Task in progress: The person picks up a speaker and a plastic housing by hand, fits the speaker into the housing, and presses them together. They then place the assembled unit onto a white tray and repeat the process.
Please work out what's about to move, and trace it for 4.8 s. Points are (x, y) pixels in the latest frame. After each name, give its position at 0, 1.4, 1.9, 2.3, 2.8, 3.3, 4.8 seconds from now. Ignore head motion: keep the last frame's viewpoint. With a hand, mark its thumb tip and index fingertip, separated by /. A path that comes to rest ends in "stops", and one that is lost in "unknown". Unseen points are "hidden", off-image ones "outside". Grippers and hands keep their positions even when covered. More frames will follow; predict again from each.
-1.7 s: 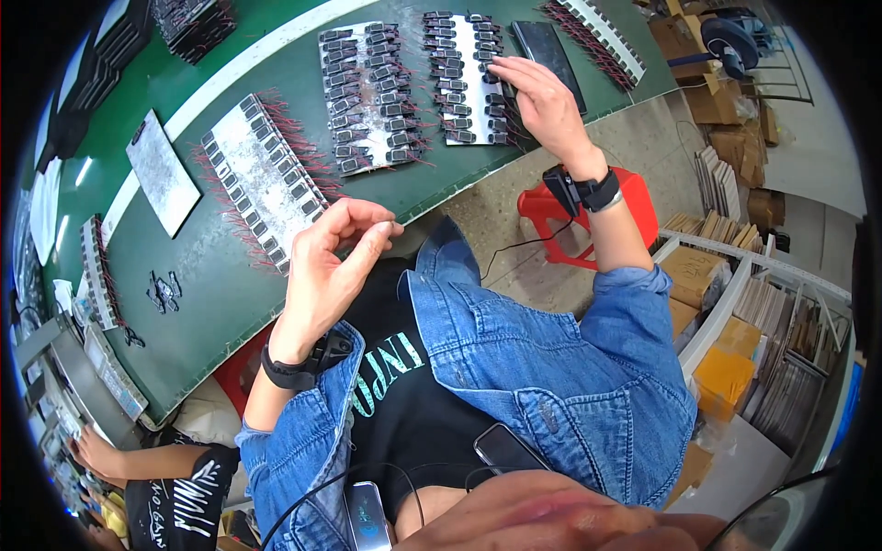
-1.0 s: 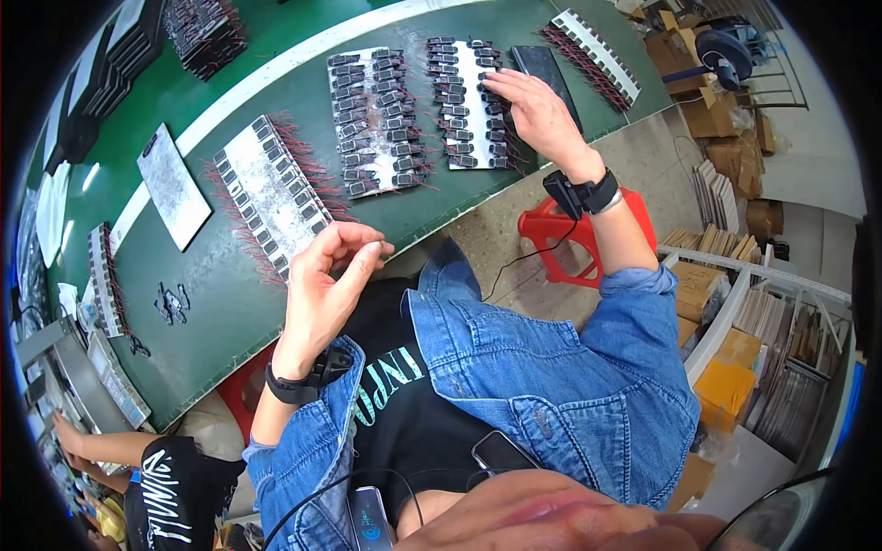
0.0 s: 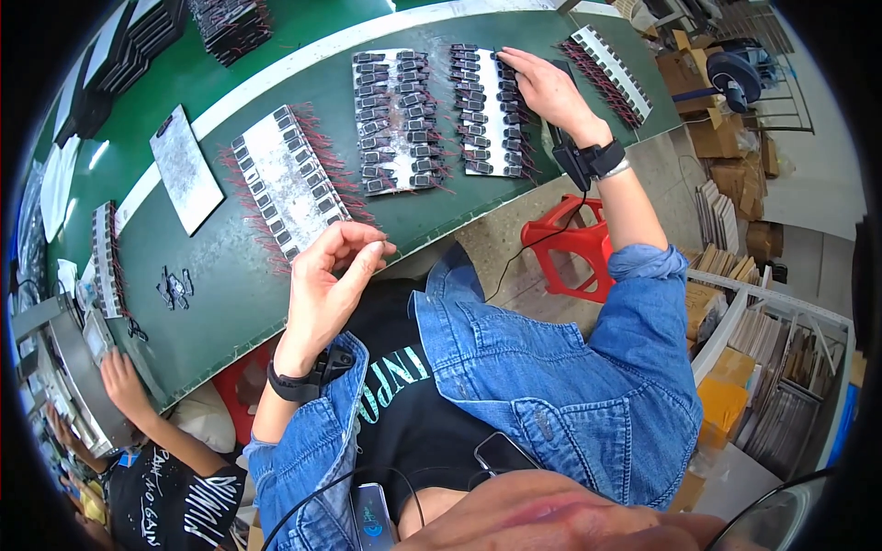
black assembled speaker unit: hidden (560, 58) (539, 172) (511, 194) (520, 197) stops
right hand: (527, 75)/(503, 54) (564, 67)/(554, 56) (541, 183)/(534, 167) (508, 204)/(502, 191) (519, 203)/(514, 188) stops

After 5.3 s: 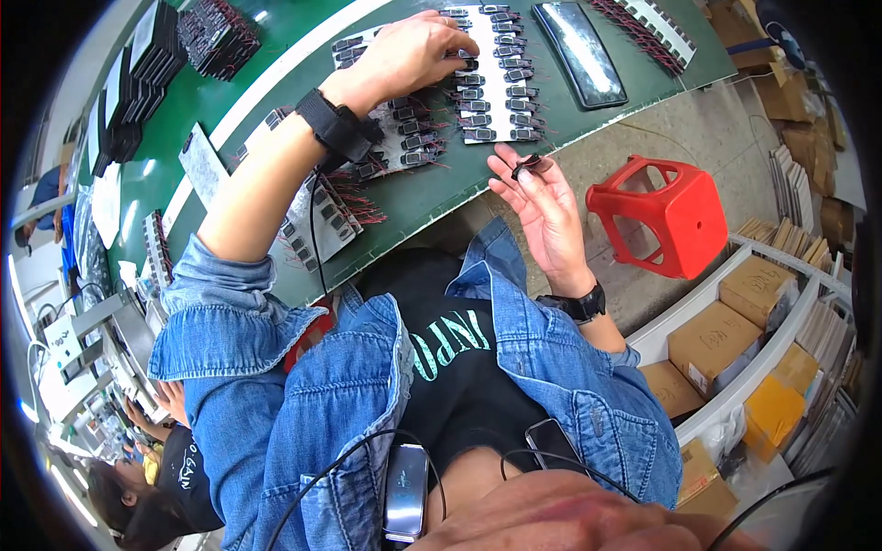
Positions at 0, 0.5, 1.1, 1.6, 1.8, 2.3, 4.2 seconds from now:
white tray of assembled speakers: (495, 73) (495, 73) (495, 73) (495, 73) (489, 71) (494, 73) (397, 104)
black assembled speaker unit: (526, 164) (525, 164) (523, 164) (527, 165) (540, 170) (545, 165) (472, 32)
left hand: (459, 64)/(468, 51) (468, 91)/(475, 74) (476, 121)/(474, 105) (482, 85)/(482, 65) (458, 14)/(461, 2) outside (312, 46)/(329, 40)

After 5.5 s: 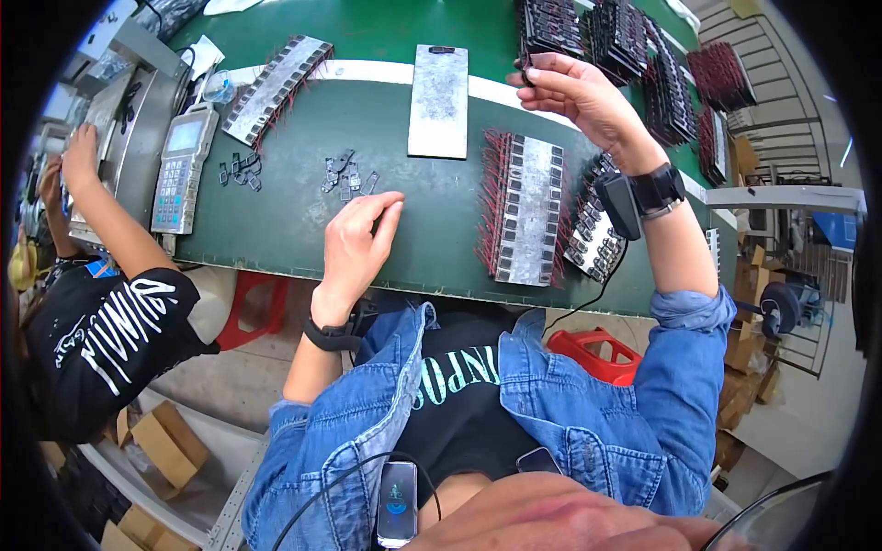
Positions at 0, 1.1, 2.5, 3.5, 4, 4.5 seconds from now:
black assembled speaker unit: (525, 70) (663, 255) (514, 107) (539, 139) stops
left hand: (399, 208)/(400, 200) (418, 211)/(423, 203) (404, 225)/(404, 219) (405, 225)/(407, 216) (376, 220)/(375, 211) (366, 192)/(360, 183)
right hand: (536, 72)/(521, 69) (651, 259)/(651, 250) (525, 109)/(519, 102) (546, 131)/(542, 124) (568, 152)/(567, 140) (567, 150)/(571, 141)

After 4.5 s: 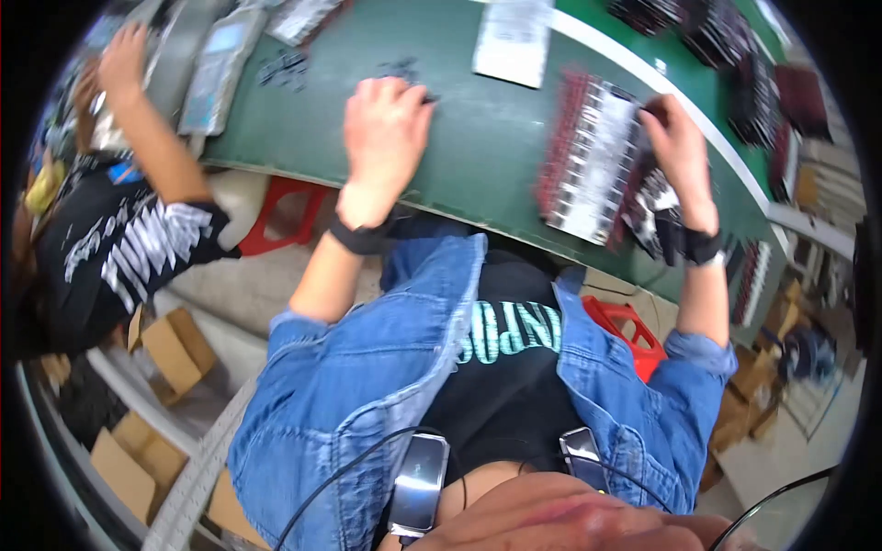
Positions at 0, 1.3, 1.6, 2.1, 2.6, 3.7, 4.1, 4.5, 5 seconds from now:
black plastic housing: (427, 98) (504, 110) (557, 139) (565, 145) (521, 99) (572, 107) (580, 110) (587, 134) (575, 139)
small speaker with red wires: (644, 110) (601, 167) (587, 151) (591, 144) (587, 144) (587, 141) (607, 133) (635, 144) (581, 141)
left hand: (421, 107)/(416, 97) (500, 126)/(500, 106) (546, 146)/(553, 122) (557, 147)/(563, 128) (517, 109)/(521, 87) (565, 107)/(569, 97) (575, 113)/(579, 103) (579, 135)/(587, 119) (569, 146)/(582, 126)
right hand: (642, 112)/(647, 103) (619, 168)/(604, 151) (608, 164)/(601, 142) (604, 154)/(598, 131) (598, 151)/(607, 140) (578, 144)/(600, 150) (599, 148)/(616, 145) (645, 149)/(633, 132) (600, 147)/(599, 135)

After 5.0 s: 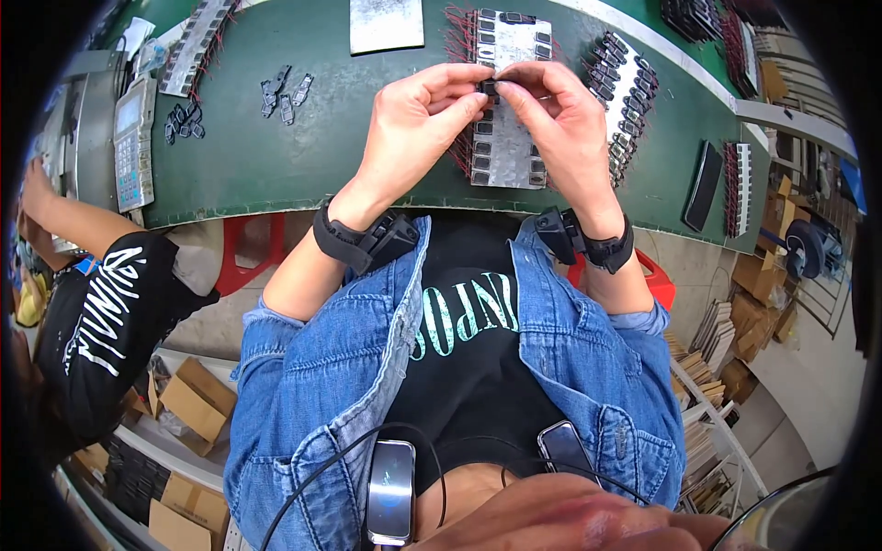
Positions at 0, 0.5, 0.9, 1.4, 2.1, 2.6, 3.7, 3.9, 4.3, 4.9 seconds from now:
black plastic housing: (488, 88) (494, 102) (491, 112) (488, 45) (508, 33) (523, 34) stops
small speaker with red wires: (493, 88) (496, 102) (493, 112) (484, 46) (505, 33) (517, 32) stops
black plastic housing: hidden hidden hidden hidden hidden (295, 80) (499, 101) (496, 98) (503, 111) (501, 116)
small speaker with red wires: hidden hidden hidden hidden (596, 69) (576, 122) (513, 104) (500, 99) (507, 111) (503, 117)
left hand: (477, 99)/(485, 72) (483, 112)/(488, 92) (482, 116)/(487, 102) (464, 53)/(464, 44) (495, 29)/(493, 19) (313, 82)/(306, 83) (485, 120)/(499, 82) (491, 117)/(498, 81) (494, 120)/(509, 90) (491, 124)/(509, 100)
right hand: (510, 87)/(506, 75) (508, 100)/(503, 80) (504, 115)/(496, 84) (564, 41)/(560, 29) (607, 71)/(600, 54) (585, 119)/(577, 101) (529, 107)/(523, 91) (520, 107)/(519, 89) (523, 112)/(518, 96) (514, 116)/(506, 83)

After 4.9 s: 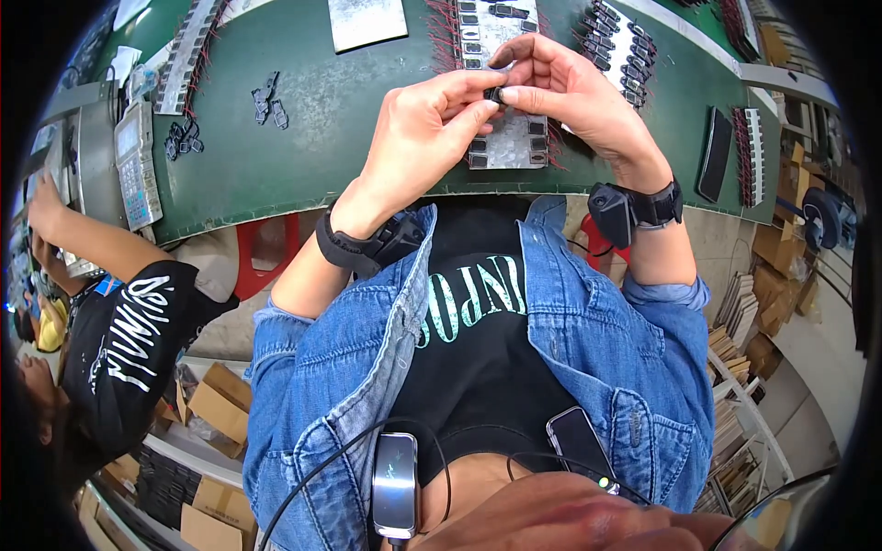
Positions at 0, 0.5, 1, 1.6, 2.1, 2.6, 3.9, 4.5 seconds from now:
black plastic housing: (493, 94) (491, 84) (487, 78) (485, 81) (481, 105) (454, 72) (482, 32) (488, 22)
small speaker with red wires: (496, 94) (494, 84) (492, 78) (489, 81) (482, 105) (456, 72) (478, 33) (483, 21)
left hand: (484, 102)/(500, 76) (486, 94)/(494, 69) (473, 79)/(478, 66) (466, 79)/(479, 68) (473, 112)/(476, 114) (437, 67)/(448, 85) (465, 31)/(458, 30) (477, 17)/(468, 15)
right hand: (506, 92)/(495, 61) (510, 89)/(500, 69) (504, 83)/(498, 48) (500, 78)/(491, 49) (494, 105)/(481, 83) (479, 66)/(461, 43) (540, 30)/(536, 13) (541, 37)/(542, 21)

